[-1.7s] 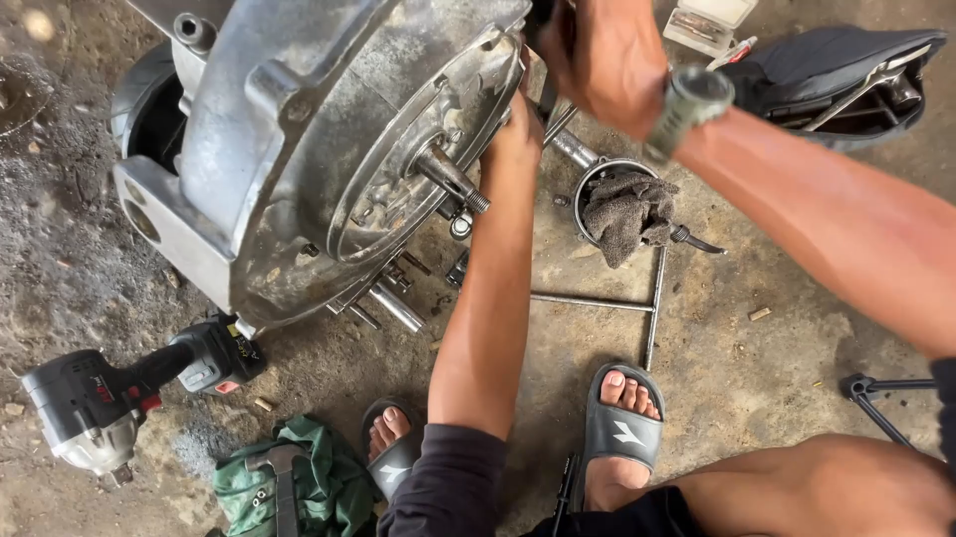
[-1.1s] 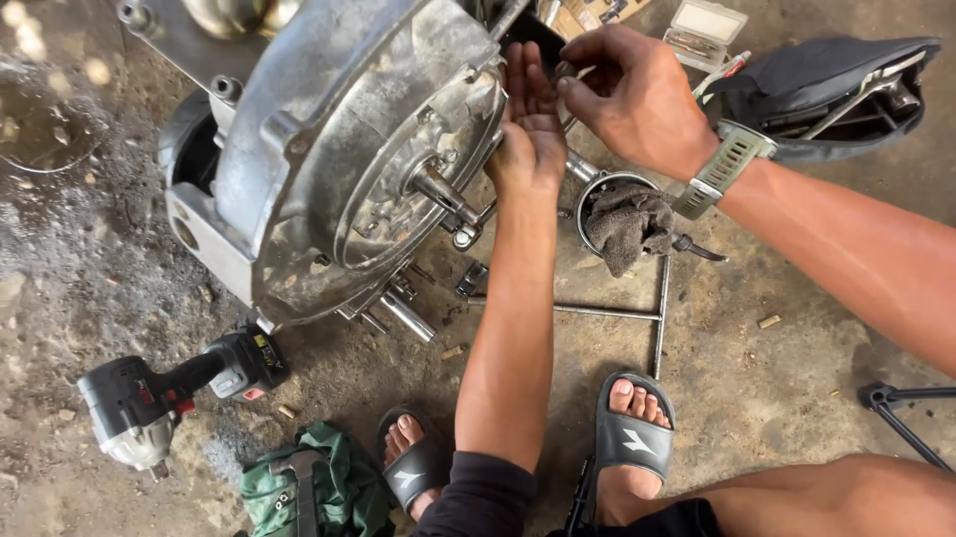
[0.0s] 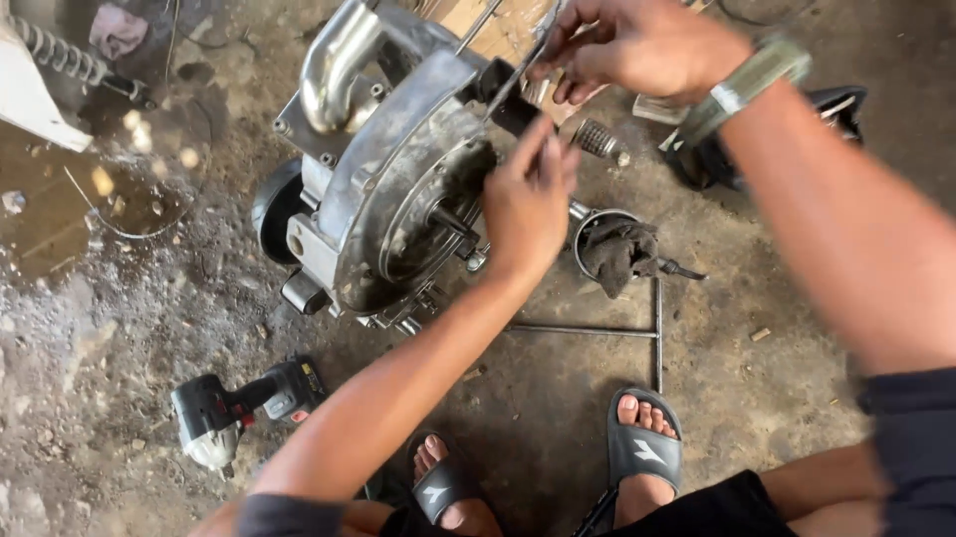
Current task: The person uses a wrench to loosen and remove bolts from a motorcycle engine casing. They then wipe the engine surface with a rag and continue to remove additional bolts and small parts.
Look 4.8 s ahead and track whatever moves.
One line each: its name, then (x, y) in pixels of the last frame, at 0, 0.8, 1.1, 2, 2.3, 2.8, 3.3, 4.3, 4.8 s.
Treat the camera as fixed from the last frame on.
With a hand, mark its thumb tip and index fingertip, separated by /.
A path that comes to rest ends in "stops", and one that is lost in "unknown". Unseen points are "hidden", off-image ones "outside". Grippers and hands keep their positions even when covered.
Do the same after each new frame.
dark gray rag: (620, 254) (620, 254) (620, 254) (620, 254) (620, 254) (620, 254) (620, 254) (730, 183) (697, 202)
left hand: (551, 152)/(539, 115) (511, 212)/(541, 191) (510, 209)/(543, 187) (505, 209)/(539, 191) (505, 211)/(540, 193) (510, 209)/(541, 192) (502, 206)/(542, 193) (565, 246)/(582, 230) (557, 234)/(577, 221)
right hand: (563, 96)/(551, 93) (505, 95)/(496, 124) (519, 88)/(508, 123) (513, 93)/(507, 133) (510, 89)/(501, 131) (514, 89)/(506, 123) (512, 88)/(509, 121) (764, 198)/(781, 189) (727, 188)/(729, 192)

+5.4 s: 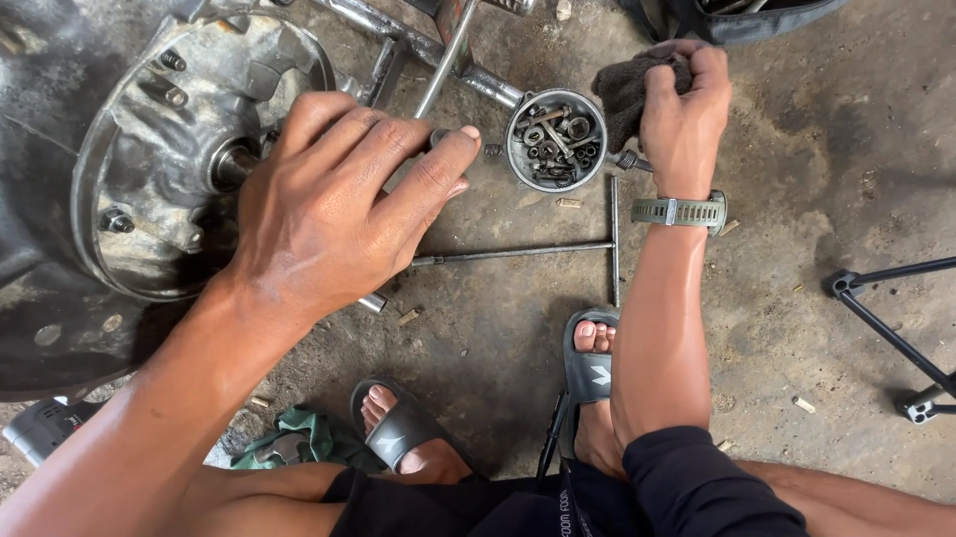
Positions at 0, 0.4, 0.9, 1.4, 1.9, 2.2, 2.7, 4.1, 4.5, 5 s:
dark gray rag: (630, 92) (582, 162) (573, 159) (544, 169) (560, 155) stops
left hand: (466, 160)/(470, 139) (458, 152)/(462, 140) (443, 153)/(455, 141) (430, 171)/(454, 148) (439, 182)/(446, 160) (435, 178)/(445, 161) (426, 174)/(445, 161) (427, 176)/(442, 162) (432, 179)/(450, 161) (437, 183)/(454, 162)
right hand: (668, 72)/(662, 54) (580, 126)/(588, 116) (570, 130)/(580, 114) (523, 91)/(541, 108) outside outside outside outside outside outside

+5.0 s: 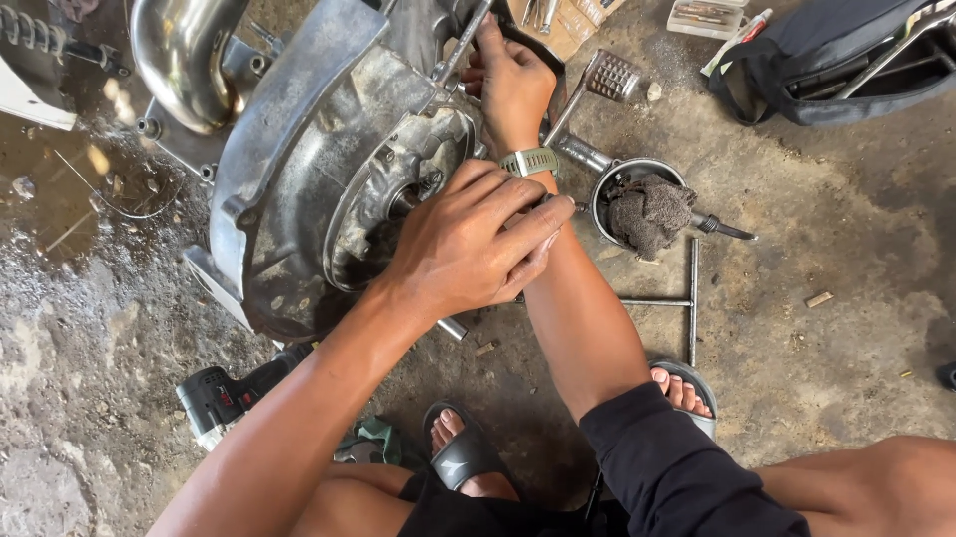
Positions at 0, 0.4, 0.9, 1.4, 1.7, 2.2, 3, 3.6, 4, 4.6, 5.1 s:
small dark metal nut: hidden hidden (498, 63) (495, 53) (488, 44) (488, 31) hidden hidden hidden hidden hidden
right hand: (484, 19)/(476, 60) (483, 26)/(486, 33) (513, 63)/(500, 52) (500, 77)/(505, 53) (485, 61)/(500, 39) (485, 40)/(497, 32) (485, 31)/(484, 43) (486, 27)/(482, 57) (485, 22)/(479, 52) (488, 19)/(471, 54) (490, 23)/(474, 59)

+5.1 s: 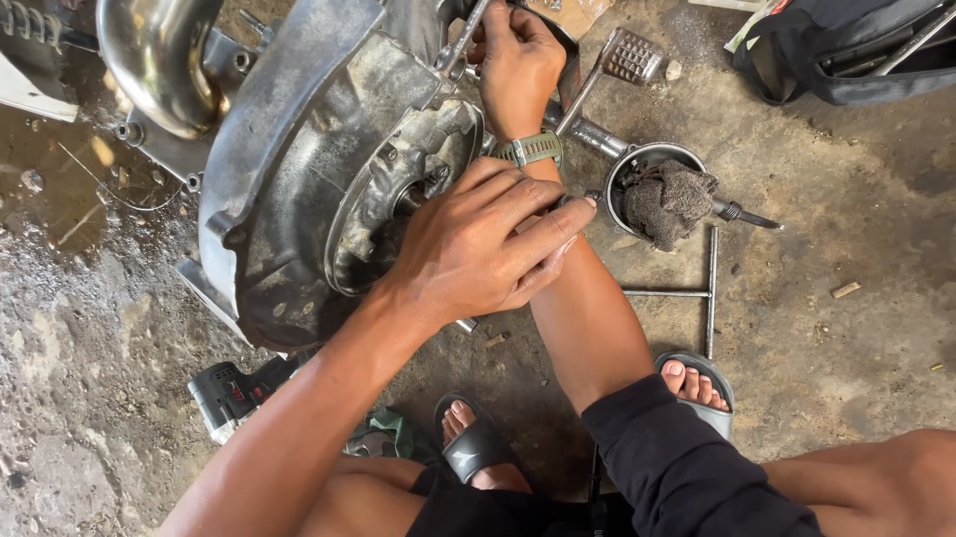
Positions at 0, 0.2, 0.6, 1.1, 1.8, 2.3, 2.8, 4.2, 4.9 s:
right hand: (496, 2)/(480, 43) (488, 30)/(477, 36) outside/(481, 32) outside/(481, 25) outside/(489, 22) (489, 2)/(498, 29) (490, 7)/(492, 26) outside/(475, 32) (487, 7)/(476, 18)

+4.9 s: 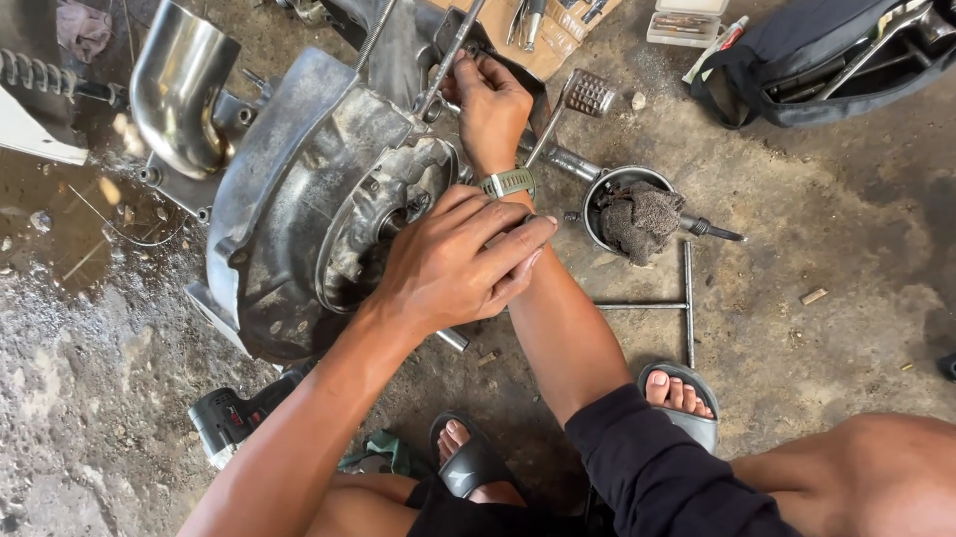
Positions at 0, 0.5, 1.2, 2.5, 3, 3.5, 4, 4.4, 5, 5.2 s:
right hand: (461, 54)/(452, 64) (466, 46)/(459, 68) (474, 37)/(461, 93) (465, 42)/(452, 76) (468, 41)/(454, 84) (461, 48)/(460, 77) (464, 44)/(457, 84) (467, 43)/(456, 79) (460, 47)/(449, 78) (469, 41)/(460, 74)

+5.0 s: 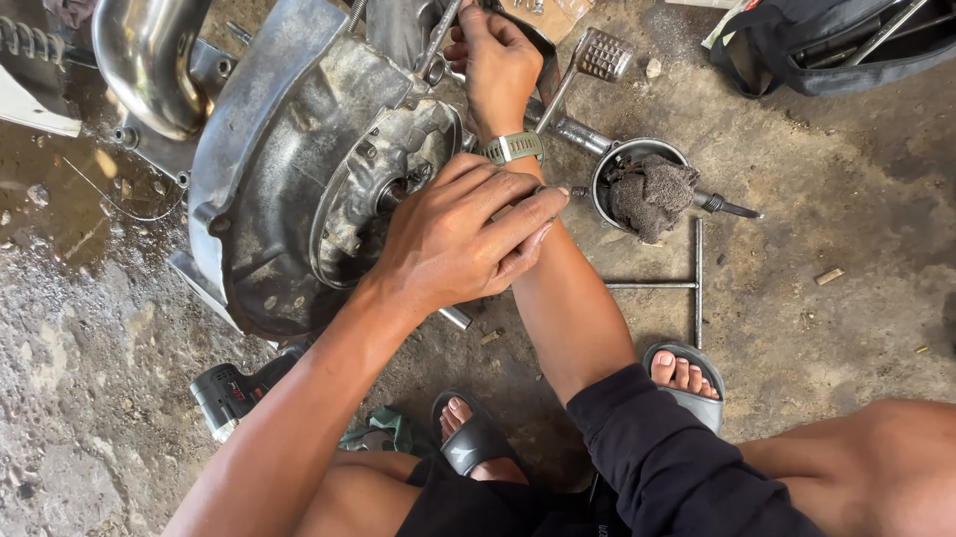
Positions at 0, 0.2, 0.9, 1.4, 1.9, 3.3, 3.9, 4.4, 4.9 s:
thick round metal spacer: hidden hidden hidden hidden (517, 162) outside (172, 278) (191, 266) (213, 255)
small dark metal nut: hidden hidden hidden hidden (560, 89) hidden (230, 179) (234, 168) (231, 167)
left hand: (541, 210)/(561, 197) (541, 210)/(561, 201) (543, 213)/(561, 202) (539, 207)/(559, 189) (523, 179)/(520, 135) outside (233, 192)/(233, 181) (239, 179)/(235, 170) (227, 176)/(235, 163)
right hand: (466, 3)/(454, 37) outside/(465, 34) (466, 10)/(468, 27) (484, 32)/(475, 45) (563, 110)/(565, 74) outside (171, 286)/(179, 280) (183, 274)/(203, 263) (198, 256)/(223, 251)

